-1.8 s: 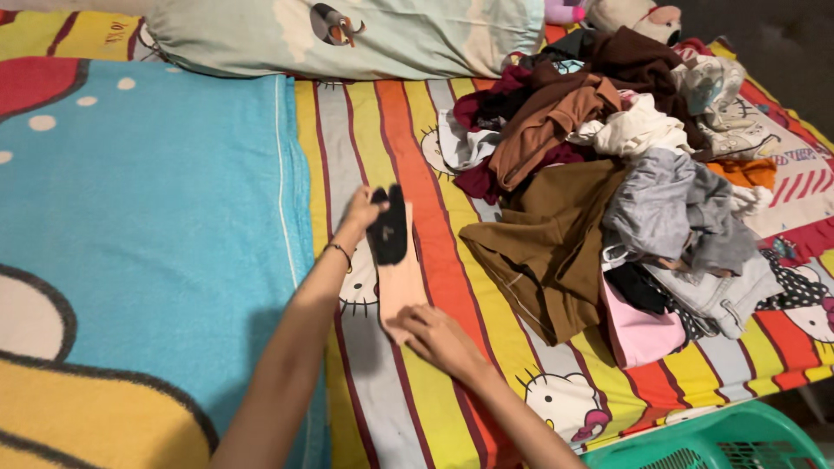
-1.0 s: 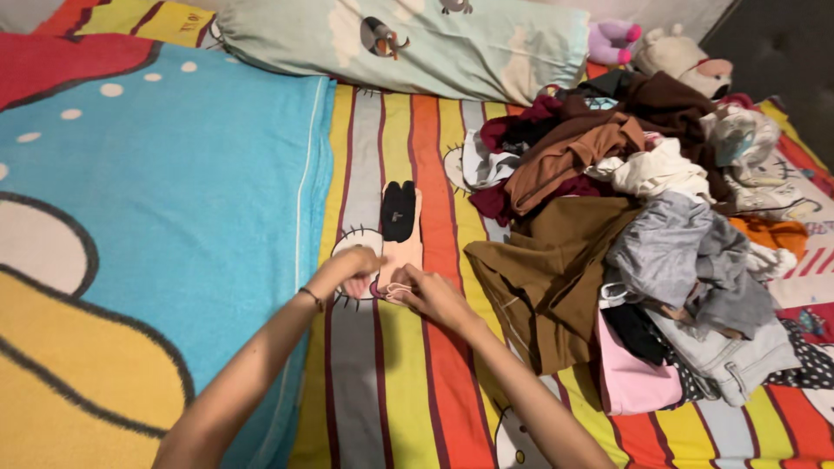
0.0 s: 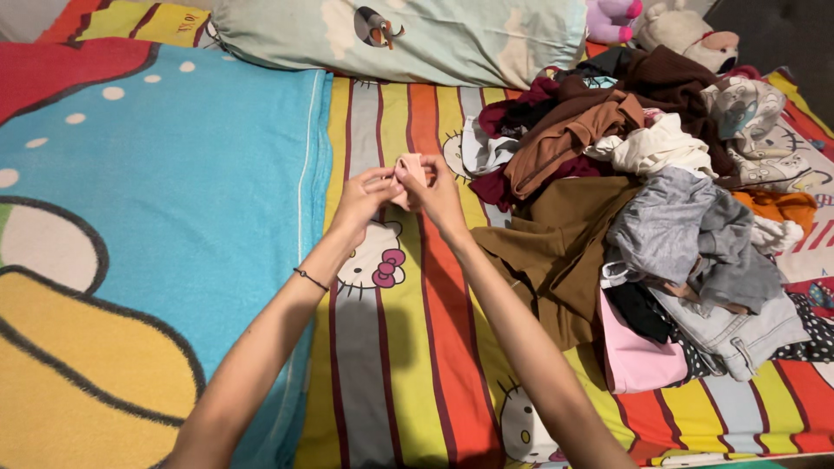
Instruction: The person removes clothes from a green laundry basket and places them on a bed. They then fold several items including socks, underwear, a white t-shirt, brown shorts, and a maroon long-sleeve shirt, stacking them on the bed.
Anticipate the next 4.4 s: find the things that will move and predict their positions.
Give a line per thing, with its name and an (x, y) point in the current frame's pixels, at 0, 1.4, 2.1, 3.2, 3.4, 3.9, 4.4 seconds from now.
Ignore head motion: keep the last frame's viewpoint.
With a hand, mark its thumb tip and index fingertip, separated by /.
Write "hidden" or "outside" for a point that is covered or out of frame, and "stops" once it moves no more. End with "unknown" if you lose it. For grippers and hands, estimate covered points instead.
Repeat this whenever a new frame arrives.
pink and black socks: (409, 179) (415, 160) (427, 149) (399, 138) (398, 149) (420, 162) (446, 124)
left hand: (398, 185)/(396, 172) (400, 136)/(406, 128) (402, 127)/(402, 120) (375, 120)/(369, 117) (371, 124)/(362, 128) (388, 141)/(395, 139) (418, 94)/(425, 94)
right hand: (403, 171)/(415, 163) (434, 131)/(405, 136) (448, 130)/(433, 127) (416, 122)/(402, 118) (413, 126)/(387, 128) (430, 149)/(420, 147) (461, 103)/(442, 106)

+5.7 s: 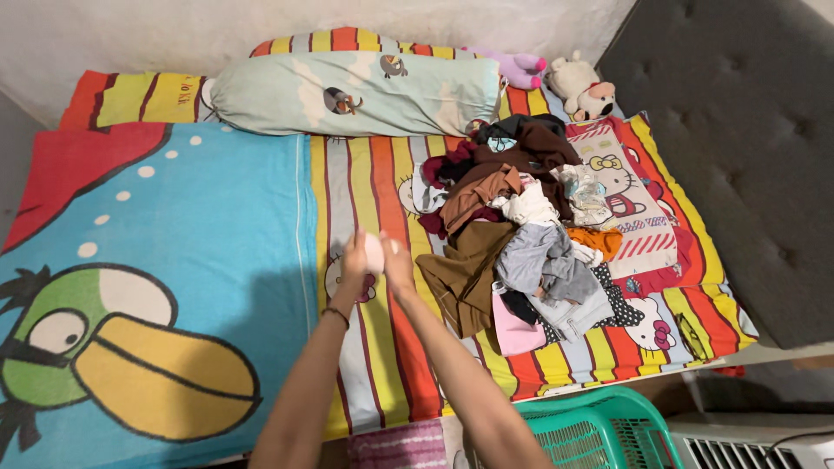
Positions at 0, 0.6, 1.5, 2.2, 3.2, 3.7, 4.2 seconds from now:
pink and black socks: (373, 253) (243, 248) (178, 282) (194, 320) (191, 314) stops
grey underwear with white trim: (529, 255) (529, 255) (529, 255) (529, 255) (519, 258) (517, 235) (445, 176)
left hand: (360, 227)/(366, 231) (196, 252)/(211, 246) (142, 294)/(149, 292) (175, 345)/(181, 356) (473, 251)/(474, 248) (501, 274)/(467, 252) (424, 179)/(420, 165)
right hand: (385, 231)/(378, 242) (234, 253)/(249, 239) (222, 283)/(232, 279) (354, 333)/(353, 334) (538, 225)/(543, 225) (531, 195)/(542, 202) (485, 156)/(481, 164)

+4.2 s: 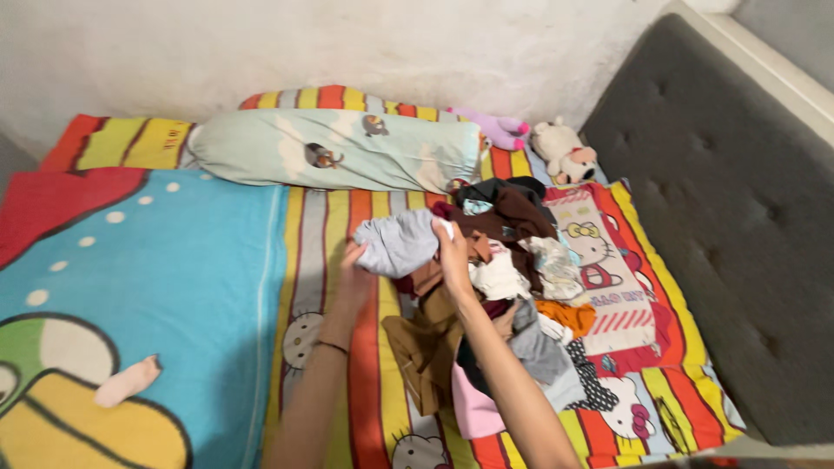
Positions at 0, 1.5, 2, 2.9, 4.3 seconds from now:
grey underwear with white trim: (399, 242) (316, 287) (306, 303) (330, 287) (296, 279)
left hand: (371, 248)/(371, 231) (269, 253)/(262, 247) (277, 260)/(265, 256) (305, 285)/(290, 265) (284, 243)/(278, 226)
right hand: (435, 226)/(433, 233) (306, 271)/(315, 264) (332, 248)/(331, 253) (365, 220)/(361, 222) (305, 240)/(306, 235)

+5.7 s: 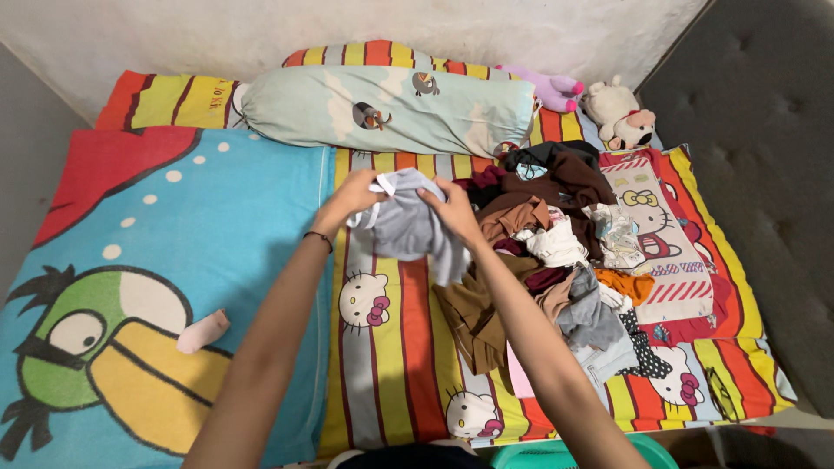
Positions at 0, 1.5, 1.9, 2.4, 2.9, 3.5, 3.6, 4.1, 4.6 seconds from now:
grey underwear with white trim: (410, 221) (399, 229) (454, 192) (408, 242) (386, 253) (387, 252) (389, 264) (380, 281) (382, 318)
left hand: (388, 197)/(389, 181) (361, 197)/(346, 185) (388, 244)/(398, 248) (366, 220)/(372, 208) (330, 240)/(329, 213) (307, 226)/(297, 214) (318, 225)/(303, 214) (374, 333)/(380, 319) (385, 322)/(388, 299)
right hand: (418, 195)/(423, 192) (416, 201)/(406, 199) (512, 154)/(476, 149) (471, 240)/(464, 239) (442, 270)/(438, 245) (468, 237)/(459, 241) (462, 242)/(457, 241) (445, 303)/(446, 289) (419, 335)/(428, 319)

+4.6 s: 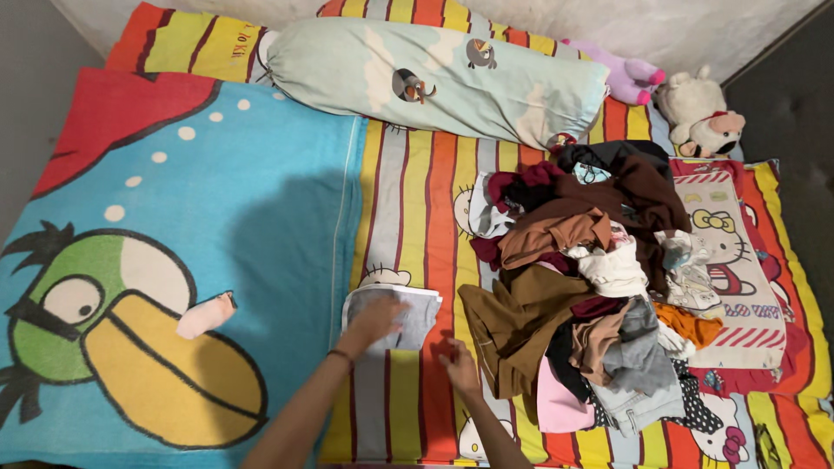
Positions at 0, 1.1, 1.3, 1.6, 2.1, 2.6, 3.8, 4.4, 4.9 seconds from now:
pink and black socks: (206, 315) (206, 315) (206, 315) (206, 315) (209, 309) (185, 319) (193, 321) stops
grey underwear with white trim: (396, 317) (240, 295) (264, 290) (272, 209) (271, 202) stops
white t-shirt: (614, 268) (614, 268) (614, 268) (614, 268) (614, 268) (614, 268) (630, 262) (570, 244) (399, 235)
left hand: (401, 333)/(407, 309) (202, 339)/(167, 328) (218, 329)/(232, 319) (231, 271)/(248, 258) (213, 307)/(192, 300) (201, 322)/(166, 314) (479, 272)/(476, 262) (516, 168)/(515, 153) (327, 194)/(324, 181)
right hand: (437, 353)/(448, 336) (247, 263)/(258, 244) (232, 237)/(233, 236) (219, 182)/(236, 165) (278, 281)/(293, 265) (327, 322)/(336, 305) (702, 212)/(686, 211) (602, 193)/(595, 178) (566, 223)/(558, 213)

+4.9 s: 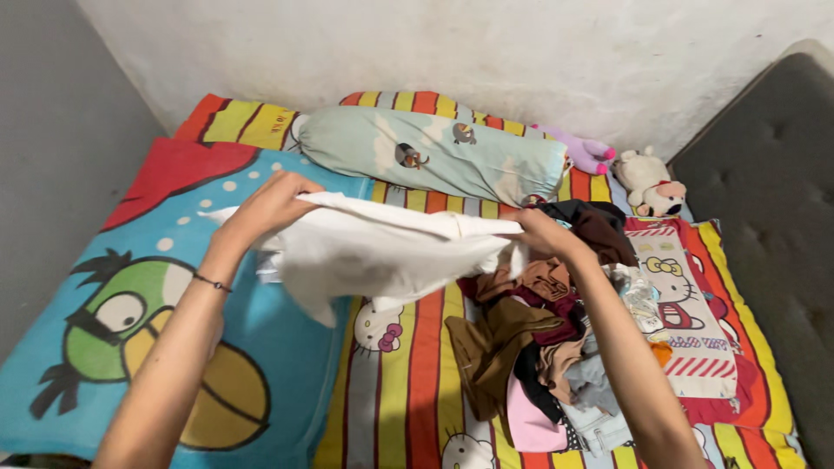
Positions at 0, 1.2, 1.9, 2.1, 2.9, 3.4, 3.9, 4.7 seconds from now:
white t-shirt: (378, 248) (302, 321) (313, 241) (311, 220) (330, 328) (324, 323) (339, 299) (335, 286)
left hand: (324, 199)/(322, 193) (218, 379)/(219, 384) (212, 223)/(231, 221) (193, 212)/(217, 210) (249, 380)/(243, 382) (223, 339)/(230, 353) (279, 322)/(266, 301) (245, 263)/(243, 266)
right hand: (501, 235)/(498, 231) (379, 371)/(376, 378) (426, 254)/(421, 247) (441, 244)/(426, 236) (392, 398)/(405, 404) (439, 379)/(442, 386) (416, 345)/(440, 317) (462, 319)/(466, 312)

